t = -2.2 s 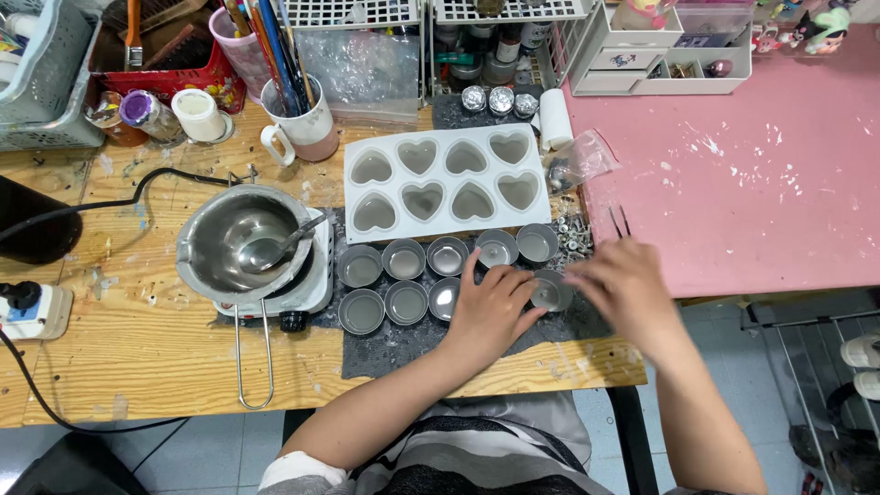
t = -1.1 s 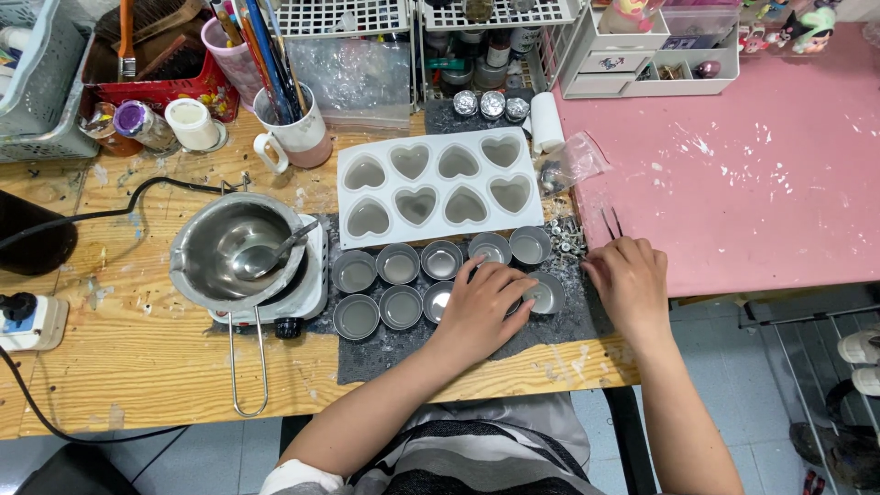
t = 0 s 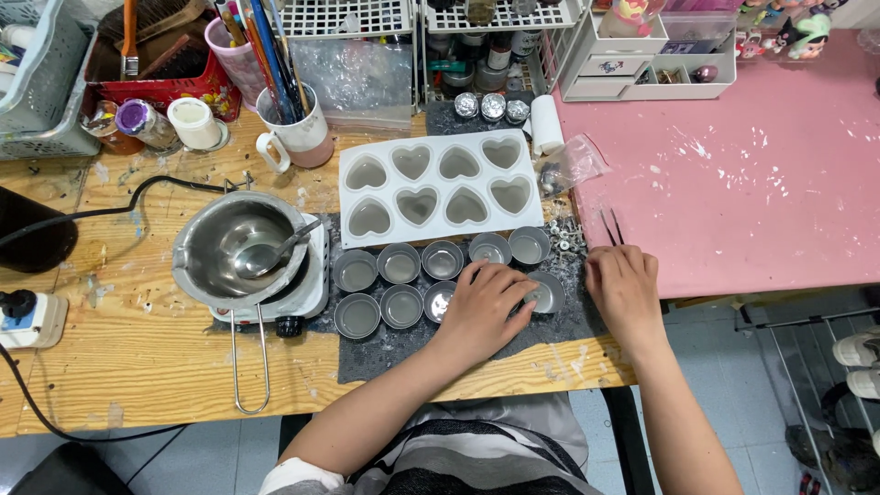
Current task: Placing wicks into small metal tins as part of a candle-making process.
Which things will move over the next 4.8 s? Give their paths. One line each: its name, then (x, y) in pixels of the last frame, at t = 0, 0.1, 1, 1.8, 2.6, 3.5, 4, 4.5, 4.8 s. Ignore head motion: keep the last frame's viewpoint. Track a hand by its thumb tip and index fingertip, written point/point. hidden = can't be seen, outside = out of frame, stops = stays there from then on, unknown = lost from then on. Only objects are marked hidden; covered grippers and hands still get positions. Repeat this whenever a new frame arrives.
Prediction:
short candle wick with metal tab: hidden hidden hidden (615, 248) (566, 276) (557, 258) (528, 243) stops
left hand: (530, 309)/(533, 285) (531, 308)/(534, 286) (581, 296)/(571, 278) (588, 281)/(583, 234) (556, 287)/(560, 270) (546, 271)/(544, 247) (515, 267)/(513, 236) stops
right hand: (587, 269)/(591, 259) (589, 267)/(593, 257) (598, 273)/(594, 257) (616, 254)/(616, 251) (574, 278)/(576, 269) (573, 263)/(574, 254) (537, 249)/(538, 240) (530, 248)/(530, 240) (529, 246)/(531, 238)

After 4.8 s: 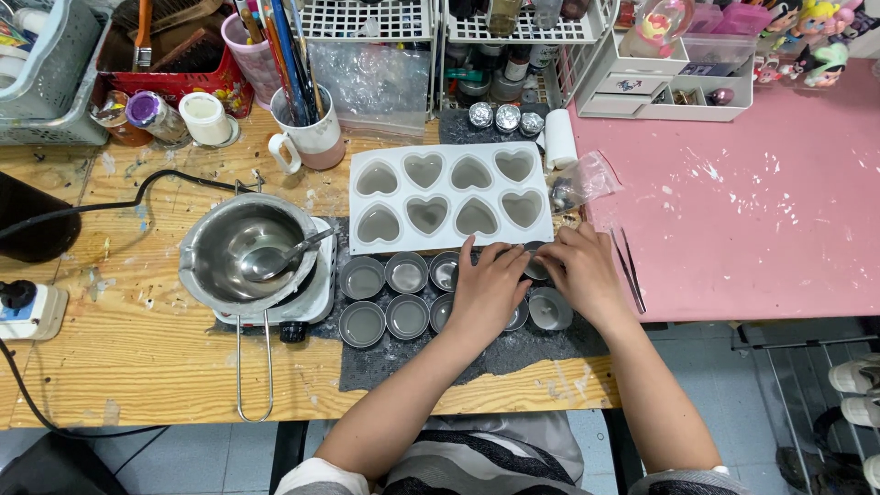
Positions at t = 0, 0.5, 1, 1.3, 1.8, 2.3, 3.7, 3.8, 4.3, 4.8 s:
short candle wick with metal tab: hidden hidden hidden hidden hidden hidden (586, 267) (585, 276) (553, 324) (471, 347)
left hand: (525, 286)/(526, 256) (526, 288)/(525, 257) (528, 287)/(525, 257) (530, 288)/(526, 257) (537, 280)/(531, 255) (536, 283)/(531, 254) (545, 285)/(549, 261) (546, 287)/(550, 265) (545, 343)/(548, 318) (461, 363)/(463, 344)
right hand: (539, 262)/(541, 255) (541, 260)/(545, 254) (541, 261)/(544, 255) (553, 257)/(551, 245) (590, 260)/(591, 249) (586, 261)/(585, 248) (589, 274)/(587, 266) (590, 284)/(590, 276) (562, 323)/(566, 316) (481, 350)/(481, 342)

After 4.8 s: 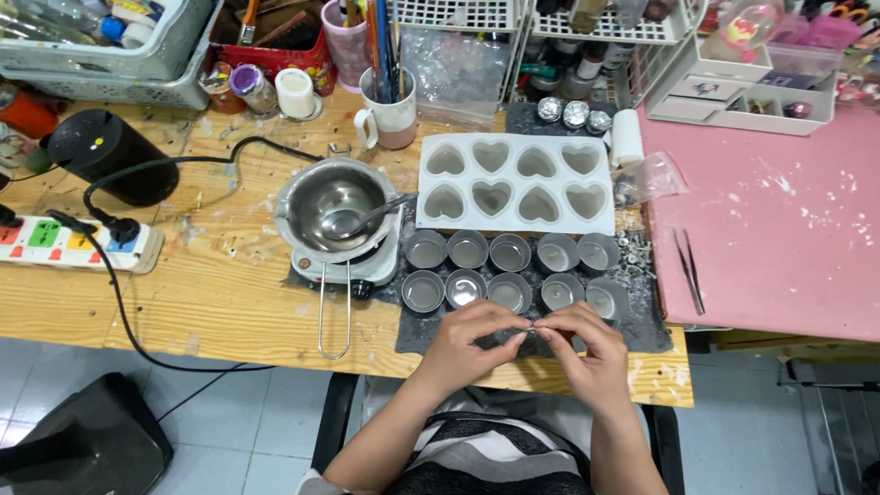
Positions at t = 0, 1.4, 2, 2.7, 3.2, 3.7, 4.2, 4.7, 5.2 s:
short candle wick with metal tab: (532, 327) (476, 296) (510, 310) (537, 330) (509, 293) stops
left hand: (521, 342)/(526, 323) (472, 308)/(470, 292) (505, 317)/(505, 300) (525, 347)/(525, 310) (496, 319)/(491, 294) (503, 327)/(502, 314) stops
right hand: (540, 332)/(542, 324) (480, 251)/(486, 242) (526, 322)/(524, 306) (556, 339)/(557, 327) (521, 299)/(517, 288) (514, 300)/(511, 290) (512, 299)/(512, 290) (511, 299)/(509, 291) (518, 298)/(512, 284)

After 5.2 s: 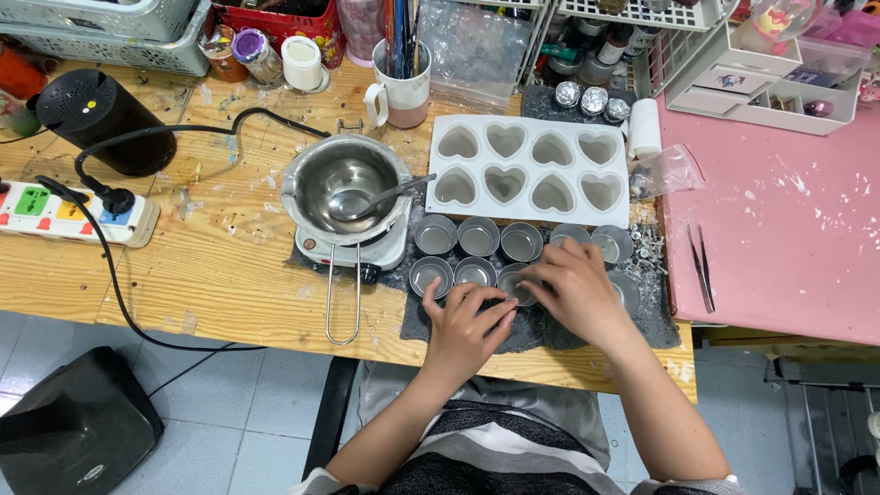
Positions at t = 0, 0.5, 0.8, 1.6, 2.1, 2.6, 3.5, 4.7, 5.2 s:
short candle wick with metal tab: hidden hidden hidden hidden (605, 344) (571, 326) (566, 321) (523, 246) (517, 244)
left hand: (511, 319)/(513, 307) (506, 311)/(509, 290) (512, 313)/(514, 292) (530, 327)/(537, 308) (590, 354)/(616, 330) (560, 329)/(569, 314) (553, 325)/(558, 313) (502, 265)/(506, 246) (501, 265)/(505, 252)
right hand: (529, 291)/(523, 277) (637, 290)/(637, 275) (678, 308)/(687, 295) (644, 306)/(655, 304) (617, 359)/(621, 352) (583, 340)/(591, 329) (576, 332)/(588, 323) (537, 257)/(535, 246) (526, 254)/(523, 242)

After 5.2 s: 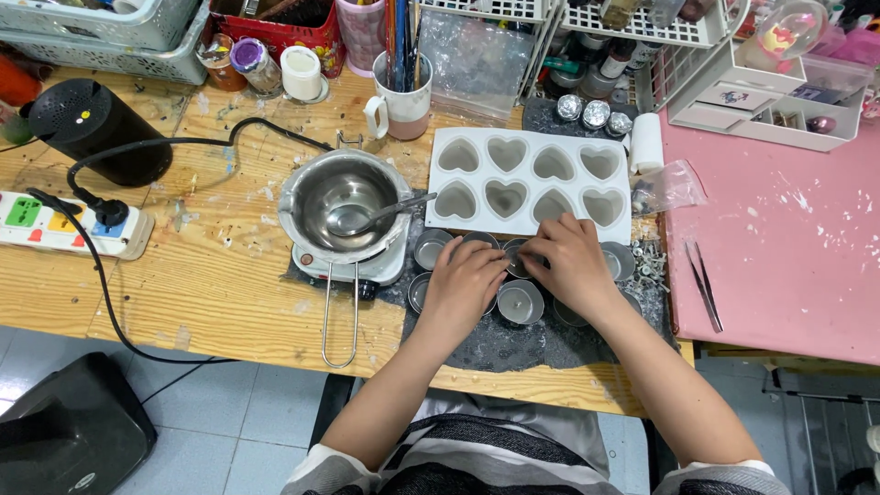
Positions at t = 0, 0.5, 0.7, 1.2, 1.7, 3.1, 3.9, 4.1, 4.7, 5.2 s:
short candle wick with metal tab: hidden hidden hidden hidden hidden hidden hidden hidden (637, 323) (547, 363)
left hand: (503, 277)/(506, 264) (501, 277)/(504, 264) (501, 277)/(504, 264) (503, 276)/(505, 264) (505, 277)/(508, 262) (527, 280)/(520, 255) (529, 282)/(519, 256) (530, 282)/(519, 256) (553, 337)/(563, 306) (543, 363)/(548, 359)
right hand: (527, 266)/(525, 254) (529, 267)/(527, 257) (529, 265)/(528, 257) (530, 264)/(529, 257) (538, 265)/(533, 252) (661, 294)/(666, 290) (643, 294)/(649, 289) (645, 293)/(652, 290) (643, 328)/(649, 329) (547, 374)/(550, 352)

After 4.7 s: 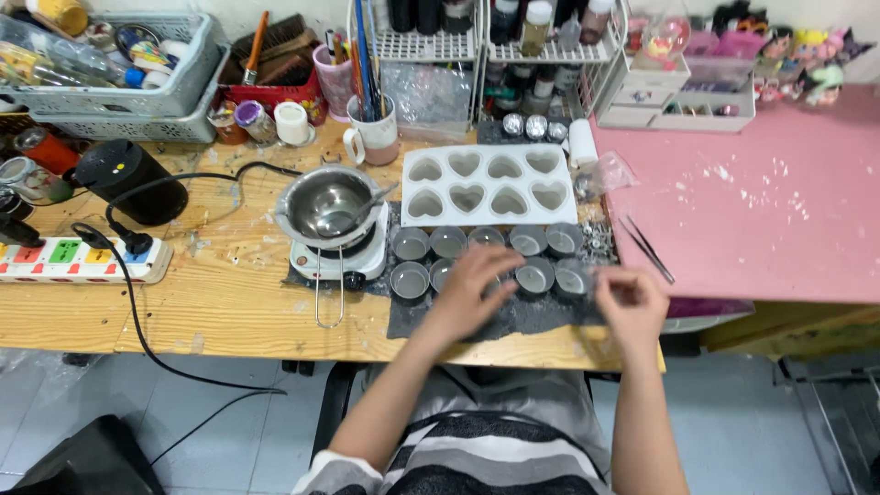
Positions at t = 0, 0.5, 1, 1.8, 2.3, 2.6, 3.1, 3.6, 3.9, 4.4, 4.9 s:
short candle wick with metal tab: (594, 276) (517, 316) (511, 321) (491, 333) (484, 339) (483, 337) (471, 324) (466, 312) (458, 274) (441, 265) (442, 266)
left hand: (515, 288)/(521, 262) (509, 310)/(515, 309) (498, 311)/(506, 313) (488, 339)/(484, 330) (485, 347)/(481, 339) (482, 347)/(479, 335) (469, 334)/(467, 320) (465, 323)/(458, 298) (441, 300)/(439, 283) stops
right hand: (600, 279)/(605, 279) (522, 331)/(522, 310) (512, 329)/(517, 313) (499, 339)/(497, 326) (496, 344)/(494, 331) (498, 341)/(495, 328) (483, 329)/(481, 317) (477, 314)/(475, 303) (471, 275)/(472, 266) (446, 268)/(445, 261) (448, 270)/(446, 263)

